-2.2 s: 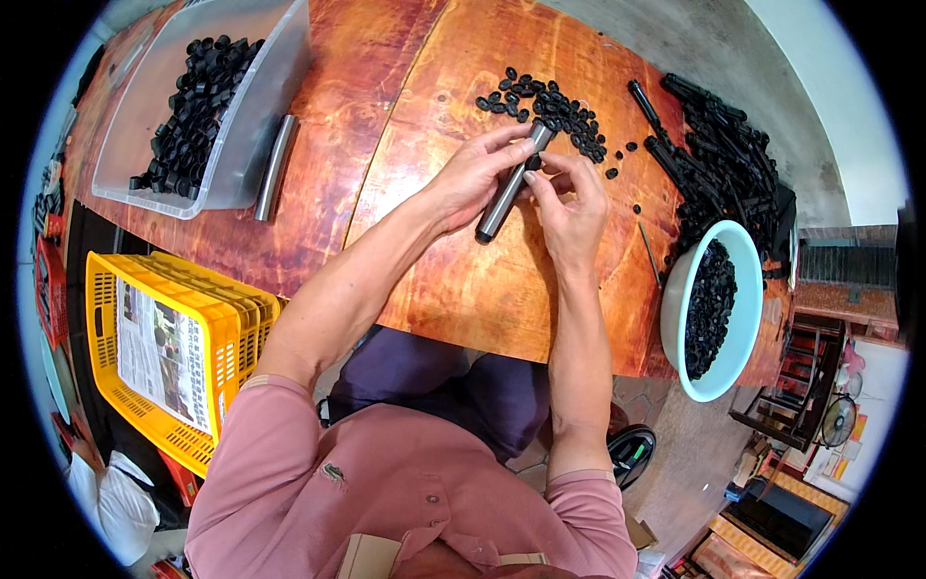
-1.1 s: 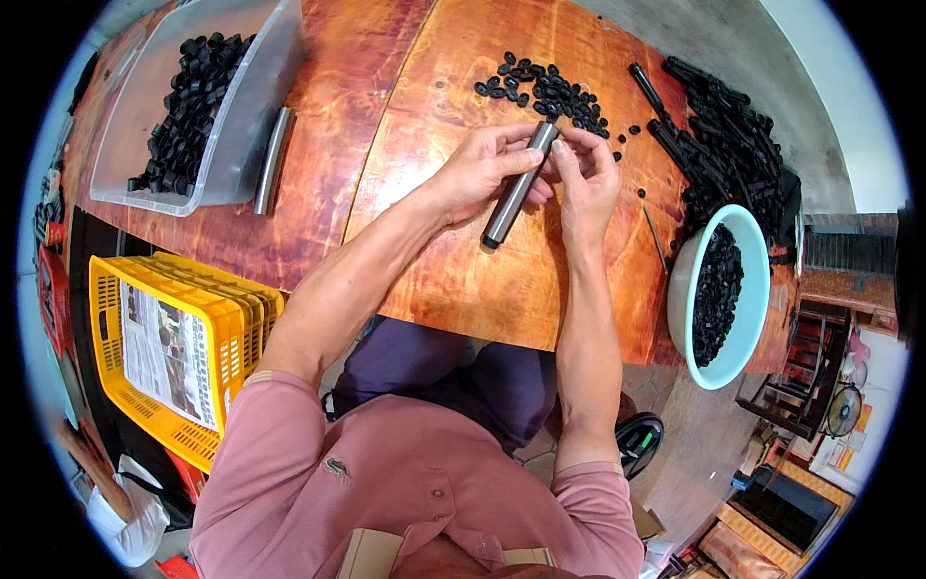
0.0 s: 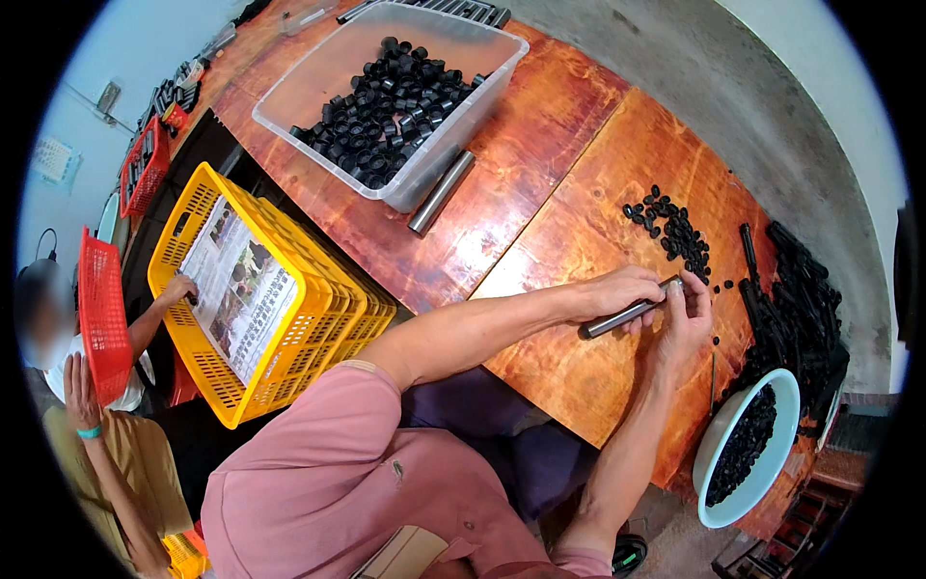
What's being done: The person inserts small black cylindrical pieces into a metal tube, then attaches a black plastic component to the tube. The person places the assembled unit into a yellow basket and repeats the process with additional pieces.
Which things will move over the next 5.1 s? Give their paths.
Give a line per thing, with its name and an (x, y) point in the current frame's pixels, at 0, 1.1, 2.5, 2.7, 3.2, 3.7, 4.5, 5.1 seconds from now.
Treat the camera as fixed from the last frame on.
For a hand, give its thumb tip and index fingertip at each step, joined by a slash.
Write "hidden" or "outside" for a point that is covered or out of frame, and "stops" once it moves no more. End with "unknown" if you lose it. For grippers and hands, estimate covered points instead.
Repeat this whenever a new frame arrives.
metal tube with black end cap: (631, 310) (618, 295) (616, 278) (615, 277) (626, 285) (623, 286) (601, 291) (594, 301)
left hand: (662, 291)/(655, 307) (647, 298)/(651, 300) (614, 293)/(625, 270) (613, 291)/(626, 268) (621, 300)/(629, 279) (625, 302)/(624, 278) (613, 308)/(616, 287) (595, 314)/(601, 294)
right hand: (674, 283)/(682, 273) (671, 276)/(672, 266) (638, 291)/(639, 278) (639, 290)/(640, 275) (659, 272)/(659, 268) (655, 232)/(658, 245) (643, 237)/(652, 245) (625, 254)/(643, 254)

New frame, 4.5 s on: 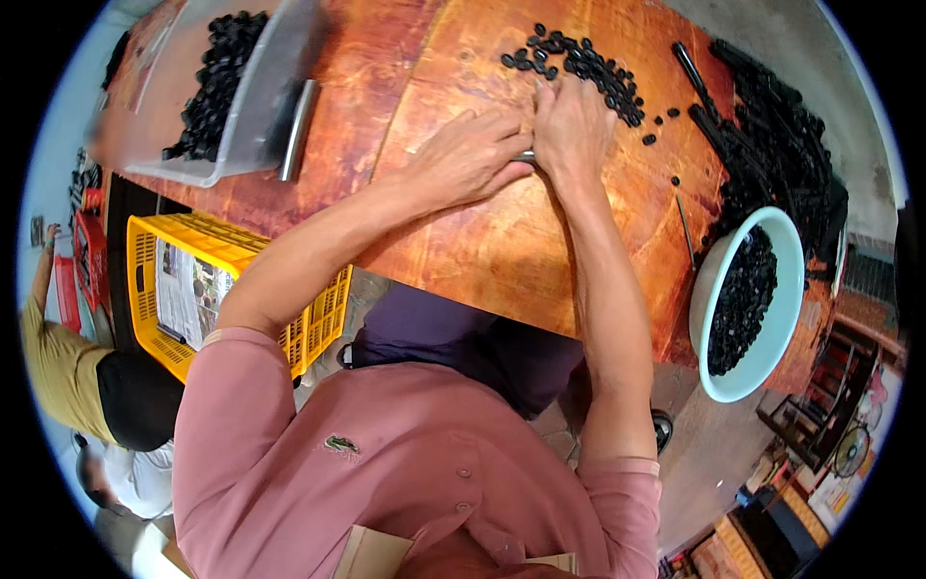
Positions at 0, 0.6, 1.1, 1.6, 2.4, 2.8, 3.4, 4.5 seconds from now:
metal tube with black end cap: (509, 156) (507, 170) (497, 174) (501, 172) (504, 145) (506, 148) (500, 153) (501, 155)
left hand: (529, 171)/(526, 148) (514, 184)/(514, 160) (506, 187)/(506, 167) (507, 185)/(512, 156) (514, 117)/(526, 132) (506, 99)/(539, 132) (513, 109)/(528, 137) (517, 106)/(531, 141)
right hand: (544, 82)/(564, 88) (528, 107)/(554, 100) (530, 119)/(547, 101) (539, 104)/(570, 99) (596, 107)/(582, 112) (594, 106)/(578, 117) (593, 106)/(572, 116) (599, 104)/(581, 119)

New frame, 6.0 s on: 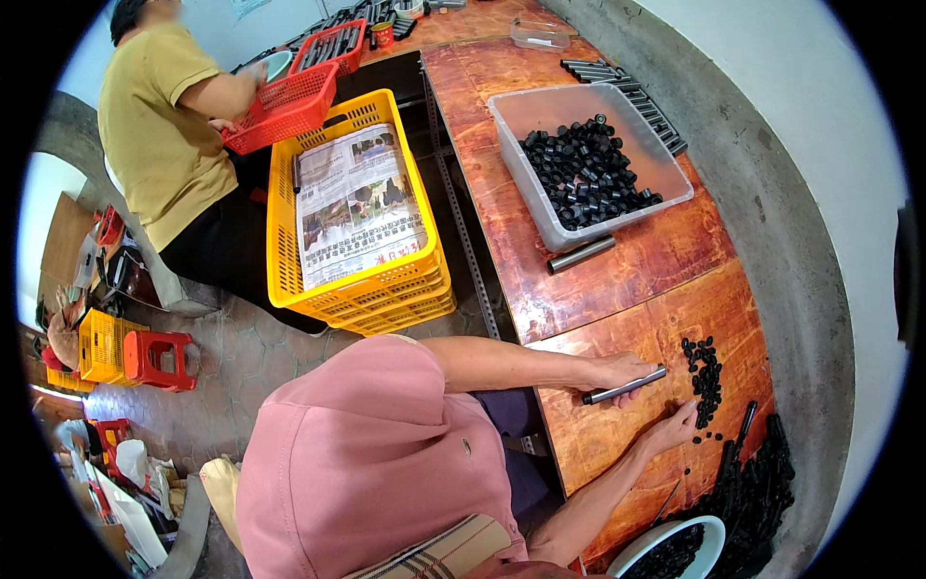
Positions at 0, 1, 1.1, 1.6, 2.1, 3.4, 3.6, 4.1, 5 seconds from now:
metal tube with black end cap: (625, 385) (614, 395) (614, 395) (614, 399) (616, 388) (607, 394) (607, 391) (612, 391) (614, 384)
left hand: (657, 368)/(635, 394) (643, 388)/(636, 396) (643, 389)/(636, 396) (646, 395)/(637, 400) (650, 374)/(634, 391) (645, 378)/(632, 396) (644, 367)/(633, 393) (640, 372)/(639, 391) (640, 374)/(637, 385)

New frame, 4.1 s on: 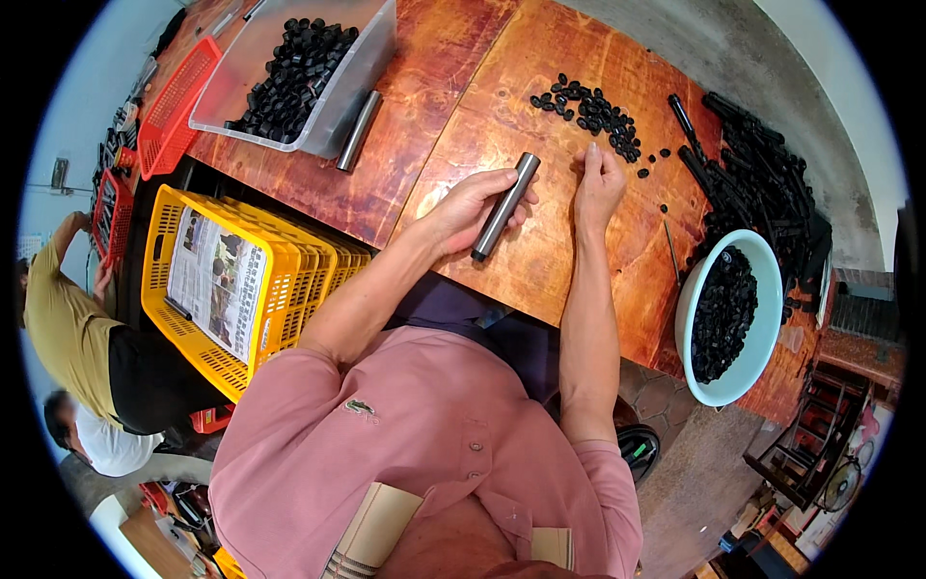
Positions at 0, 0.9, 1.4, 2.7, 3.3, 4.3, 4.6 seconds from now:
metal tube with black end cap: (505, 207) (500, 200) (493, 197) (238, 260) (285, 238) hidden hidden
left hand: (511, 168)/(533, 183) (513, 170)/(525, 179) (501, 165)/(518, 173) (226, 242)/(231, 234) (280, 230)/(283, 239) (276, 243)/(265, 246) (282, 247)/(280, 253)
right hand: (594, 145)/(579, 161) (593, 144)/(576, 160) (592, 144)/(577, 161) (614, 136)/(600, 149) (622, 136)/(610, 148) (606, 145)/(593, 163) (608, 147)/(594, 164)

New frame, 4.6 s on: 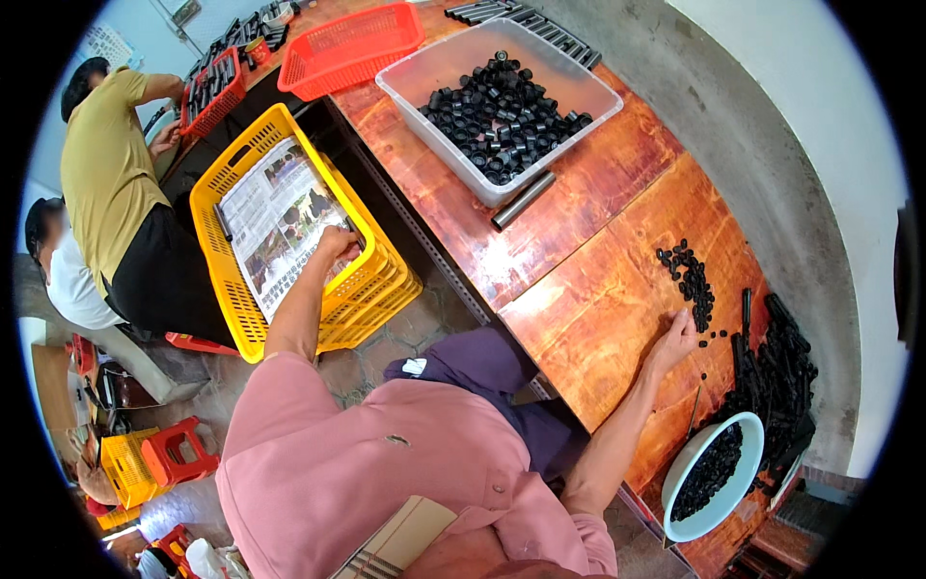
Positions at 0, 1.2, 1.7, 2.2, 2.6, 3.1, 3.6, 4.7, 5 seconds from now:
metal tube with oval hole: (522, 200) (522, 200) (522, 200) (522, 200) (522, 200) (527, 193) (570, 214) (637, 294) (636, 290)
left hand: (359, 237)/(354, 241) (445, 130)/(443, 115) (482, 166)/(488, 159) (534, 126)/(536, 123) (526, 227)/(534, 206) (519, 223)/(529, 201) (547, 234)/(561, 195) (635, 283)/(647, 284) (635, 278)/(648, 283)
right hand: (687, 310)/(669, 318) (682, 307)/(663, 314) (677, 301)/(659, 308) (679, 302)/(661, 310) (678, 301)/(661, 310) (676, 301)/(659, 309) (671, 299)/(655, 303) (731, 350)/(739, 343) (741, 348)/(752, 340)

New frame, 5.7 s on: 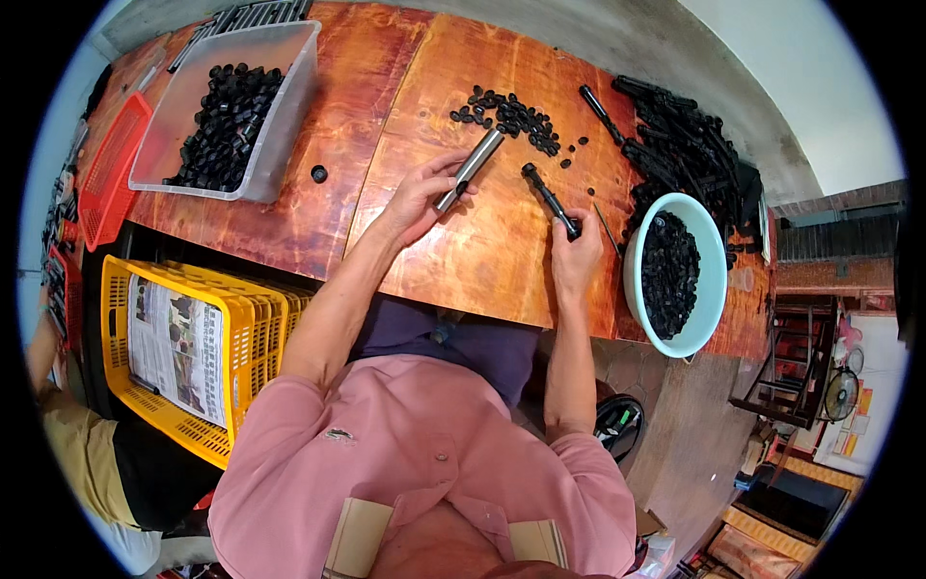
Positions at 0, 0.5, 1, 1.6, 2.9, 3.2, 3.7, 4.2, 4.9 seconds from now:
metal tube with oval hole: (469, 171) (461, 172) (448, 195) (446, 197) (427, 152) (425, 150) (427, 151) (445, 138) (474, 117)
long black plastic insert: (550, 201) (544, 212) (532, 209) (484, 207) (462, 230) (461, 228) (456, 221) (463, 210) (479, 188)
left hand: (457, 180)/(470, 154) (435, 158)/(439, 151) (446, 145)/(468, 148) (469, 171)/(470, 153) (403, 121)/(427, 116) (404, 119)/(428, 112) (406, 120)/(430, 112) (435, 128)/(460, 125) (487, 174)/(490, 155)
right hand: (559, 220)/(569, 215) (557, 223)/(564, 224) (538, 233)/(543, 224) (490, 231)/(483, 223) (466, 251)/(475, 233) (464, 248)/(471, 232) (455, 236)/(461, 223) (460, 226)/(466, 216) (470, 201)/(485, 182)

